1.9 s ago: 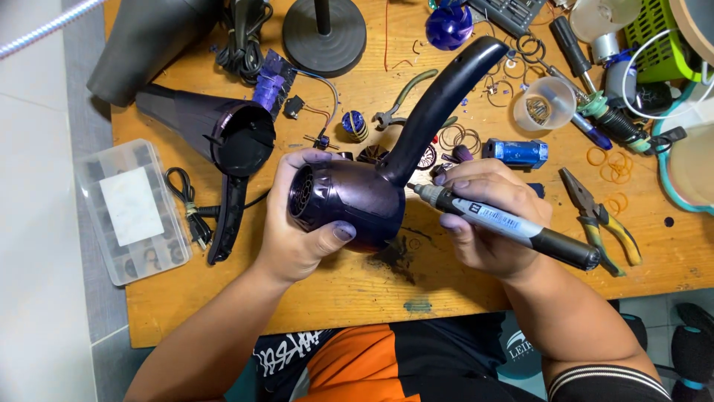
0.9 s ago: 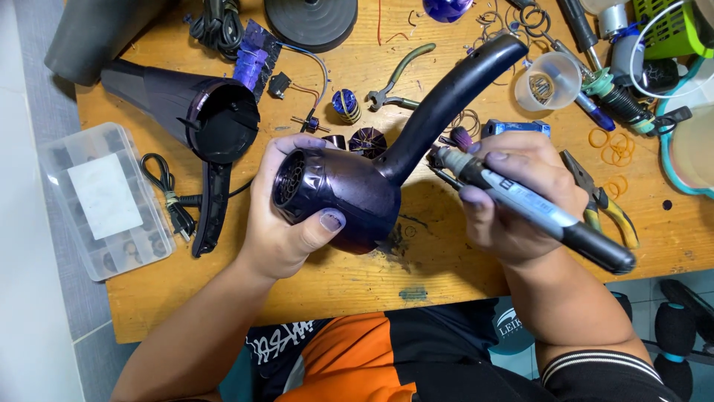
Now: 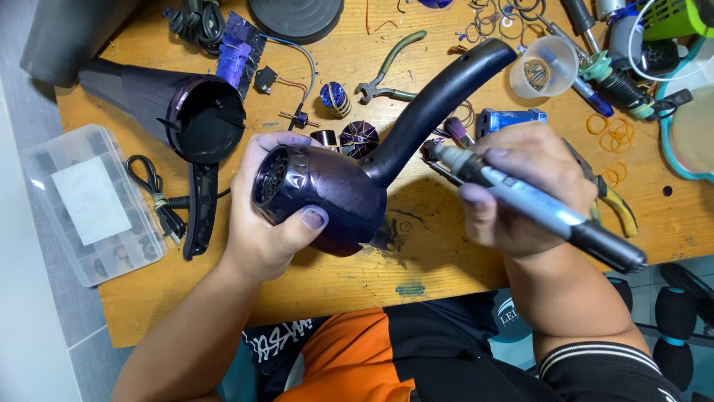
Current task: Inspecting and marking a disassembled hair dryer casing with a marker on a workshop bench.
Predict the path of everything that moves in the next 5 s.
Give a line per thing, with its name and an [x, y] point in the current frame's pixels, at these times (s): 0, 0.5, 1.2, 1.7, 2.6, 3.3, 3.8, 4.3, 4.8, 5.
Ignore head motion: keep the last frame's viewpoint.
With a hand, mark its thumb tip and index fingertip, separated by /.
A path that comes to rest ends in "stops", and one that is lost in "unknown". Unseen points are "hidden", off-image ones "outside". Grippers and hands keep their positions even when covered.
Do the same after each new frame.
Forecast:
dark purple hair dryer rear casing with grille and handle: [344, 183] [342, 183] [335, 186] [338, 190] [332, 190] [332, 192] [334, 187] [338, 190] stops
black and light blue marker: [533, 205] [577, 175] [601, 166] [604, 157] [633, 160] [637, 154] [572, 213] [478, 245] [469, 253] [478, 242]
left hand: [322, 215]/[302, 147] [318, 212]/[300, 144] [303, 212]/[292, 144] [306, 217]/[294, 147] [297, 215]/[290, 145] [298, 215]/[290, 146] [308, 211]/[294, 145] [320, 213]/[303, 148] [325, 217]/[308, 150] [326, 215]/[307, 150]
right hand: [472, 185]/[496, 156] [508, 151]/[537, 126] [535, 137]/[565, 113] [538, 122]/[570, 104] [574, 127]/[597, 108] [572, 115]/[601, 101] [499, 188]/[522, 166] [417, 232]/[438, 202] [410, 236]/[434, 209] [419, 222]/[444, 195]

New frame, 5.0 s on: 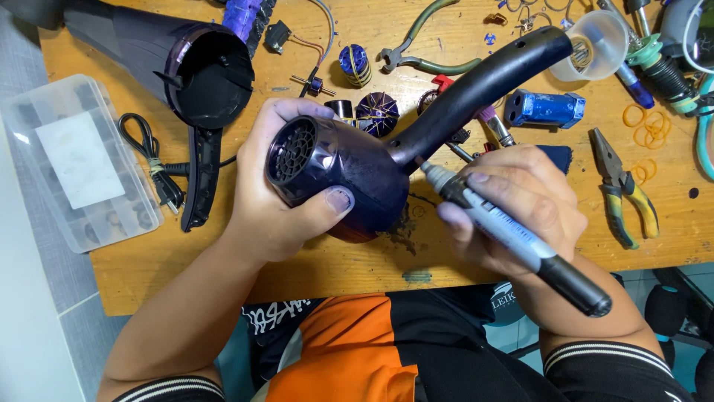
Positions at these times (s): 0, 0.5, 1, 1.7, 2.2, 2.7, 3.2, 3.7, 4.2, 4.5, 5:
dark purple hair dryer rear casing with grille and handle: [364, 168] [364, 169] [365, 170] [363, 169] [363, 169] [348, 150] [349, 160] [352, 165] [355, 156] [365, 144] [372, 147]
black and light blue marker: [512, 237] [506, 251] [503, 251] [552, 222] [602, 216] [460, 371] outside outside [566, 329] [572, 214] [536, 217]
left hand: [345, 195]/[325, 118] [340, 196]/[326, 117] [346, 202]/[328, 120] [342, 198]/[325, 118] [343, 195]/[323, 115] [328, 174]/[304, 94] [331, 188]/[308, 103] [330, 191]/[310, 106] [336, 191]/[306, 98] [358, 198]/[313, 101] [369, 206]/[320, 110]
right hand: [447, 210]/[478, 182] [439, 227]/[470, 200] [435, 228]/[467, 197] [484, 190]/[516, 167] [528, 181]/[558, 153] outside outside outside [499, 324]/[485, 282] [504, 206]/[522, 152] [468, 206]/[488, 162]

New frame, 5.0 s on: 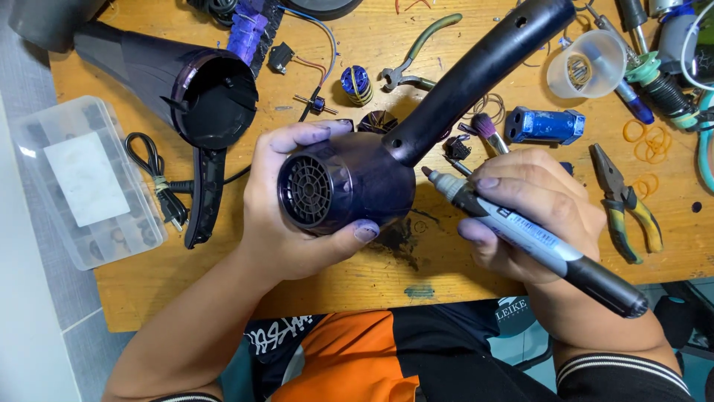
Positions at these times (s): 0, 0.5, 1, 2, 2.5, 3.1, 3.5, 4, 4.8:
dark purple hair dryer rear casing with grille and handle: [370, 170] [372, 170] [375, 175] [375, 176] [373, 177] [372, 180] [366, 181] [361, 189] [346, 192]
black and light blue marker: [533, 240] [520, 238] [516, 243] [521, 233] [513, 241] [563, 224] [577, 228] [539, 246] [581, 230]
left hand: [368, 227]/[319, 134] [368, 229]/[320, 133] [372, 230]/[323, 134] [371, 232]/[326, 136] [371, 232]/[324, 138] [370, 231]/[323, 140] [356, 229]/[318, 136] [349, 234]/[311, 141] [330, 234]/[299, 139]
right hand: [466, 228]/[485, 184] [458, 234]/[476, 184] [453, 237]/[472, 187] [454, 218]/[479, 181] [450, 225]/[471, 190] [493, 202]/[525, 164] [503, 201]/[536, 163] [473, 228]/[501, 184] [516, 207]/[542, 166]

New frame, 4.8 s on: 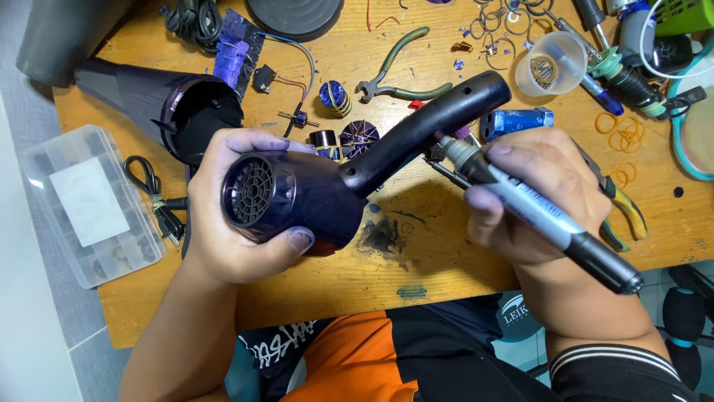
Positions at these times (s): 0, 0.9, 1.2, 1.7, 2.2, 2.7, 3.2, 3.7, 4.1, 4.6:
dark purple hair dryer rear casing with grille and handle: [320, 192] [304, 195] [290, 191] [287, 193] [287, 193] [301, 173] [305, 158] [341, 166] [366, 224] [344, 199]
black and light blue marker: [535, 211] [561, 197] [609, 197] [624, 174] [637, 167] [614, 83] [601, 82] [622, 87] [621, 98] [493, 235]
left hand: [307, 231]/[276, 147] [286, 228]/[260, 142] [267, 220]/[242, 139] [264, 223]/[242, 135] [261, 225]/[242, 137] [266, 200]/[245, 107] [279, 194]/[252, 105] [274, 204]/[305, 124] [327, 261]/[364, 178] [275, 214]/[344, 148]
right hand: [476, 195]/[497, 156] [499, 175]/[531, 138] [541, 168]/[567, 126] [565, 149]/[586, 114] [582, 141]/[595, 105] [570, 81]/[614, 38] [572, 89]/[589, 41] [583, 95]/[625, 37] [583, 102]/[621, 35] [442, 233]/[461, 186]

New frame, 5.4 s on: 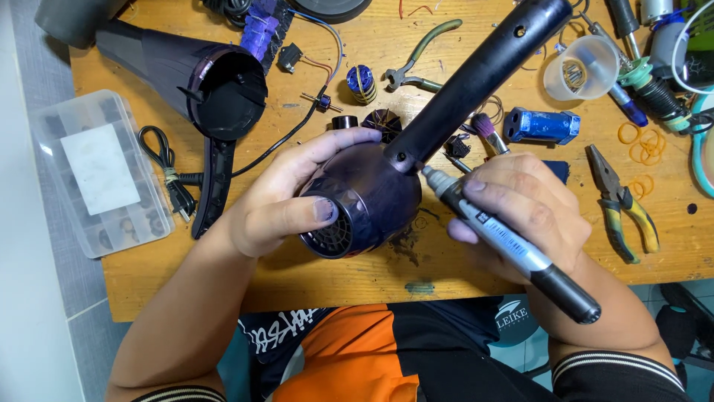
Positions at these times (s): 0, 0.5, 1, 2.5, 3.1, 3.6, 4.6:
black and light blue marker: [509, 243] [499, 247] [502, 253] [511, 243] [513, 242] [500, 237] [487, 237]
left hand: [328, 209]/[378, 135] [341, 215]/[378, 135] [346, 221]/[378, 135] [370, 243]/[380, 130] [379, 249]/[378, 130] [382, 249]/[376, 128] [395, 245]/[366, 131]
right hand: [450, 225]/[471, 191] [440, 231]/[460, 198] [443, 236]/[463, 202] [447, 228]/[472, 193] [448, 225]/[474, 192] [440, 222]/[464, 194] [433, 227]/[457, 197]

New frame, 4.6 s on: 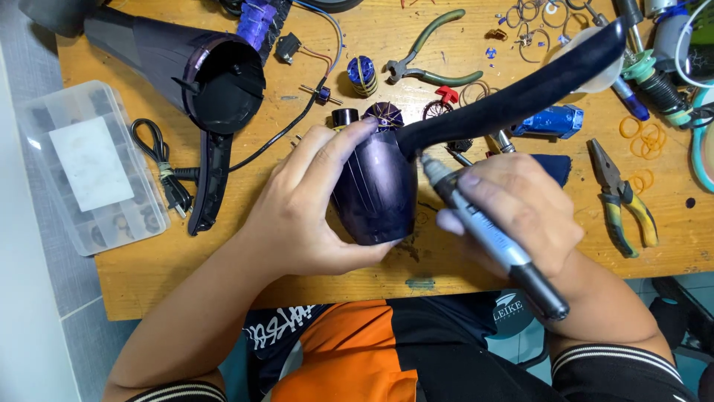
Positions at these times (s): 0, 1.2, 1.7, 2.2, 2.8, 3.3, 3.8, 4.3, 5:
black and light blue marker: [492, 233] [534, 248] [529, 227] [513, 226] [498, 236] [487, 238] [503, 230] [484, 230] [480, 235]
left hand: [398, 241]/[369, 125] [376, 223]/[360, 117] [378, 198]/[373, 160] [381, 210]/[375, 181] [386, 211]/[377, 171] [390, 210]/[380, 175] [394, 215]/[378, 185] [397, 216]/[375, 189] [400, 218]/[377, 190]
right hand: [437, 224]/[462, 193] [482, 230]/[513, 197] [470, 212]/[499, 174] [457, 213]/[480, 175] [442, 222]/[464, 189] [437, 223]/[459, 194] [445, 216]/[473, 184] [433, 219]/[456, 185] [430, 221]/[453, 191]

